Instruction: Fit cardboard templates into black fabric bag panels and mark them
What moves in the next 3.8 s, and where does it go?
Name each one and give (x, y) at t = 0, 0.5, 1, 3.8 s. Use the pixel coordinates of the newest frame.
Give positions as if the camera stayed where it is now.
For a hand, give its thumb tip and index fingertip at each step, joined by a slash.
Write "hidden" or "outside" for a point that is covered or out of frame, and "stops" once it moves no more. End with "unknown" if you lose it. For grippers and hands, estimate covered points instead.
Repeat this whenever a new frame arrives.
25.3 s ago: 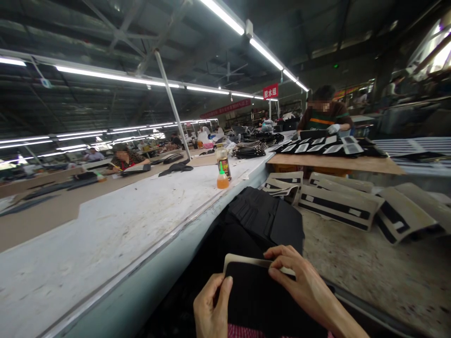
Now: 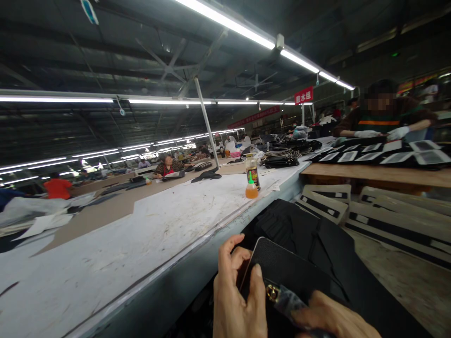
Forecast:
black fabric bag panel: (285, 277) (290, 274) (279, 278) (295, 293)
left hand: (251, 259)/(241, 238) (264, 264)/(238, 235) (262, 264)/(240, 240) (277, 266)/(247, 249)

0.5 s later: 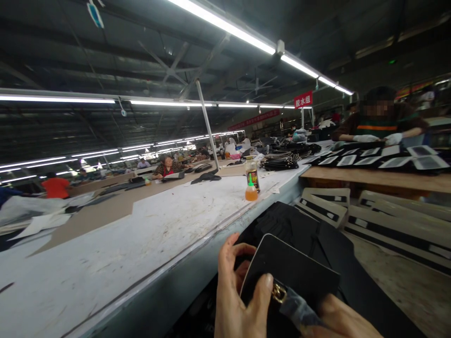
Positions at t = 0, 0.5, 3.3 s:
black fabric bag panel: (290, 277) (280, 281) (295, 296)
left hand: (265, 266)/(239, 237) (262, 267)/(241, 243) (278, 268)/(248, 251)

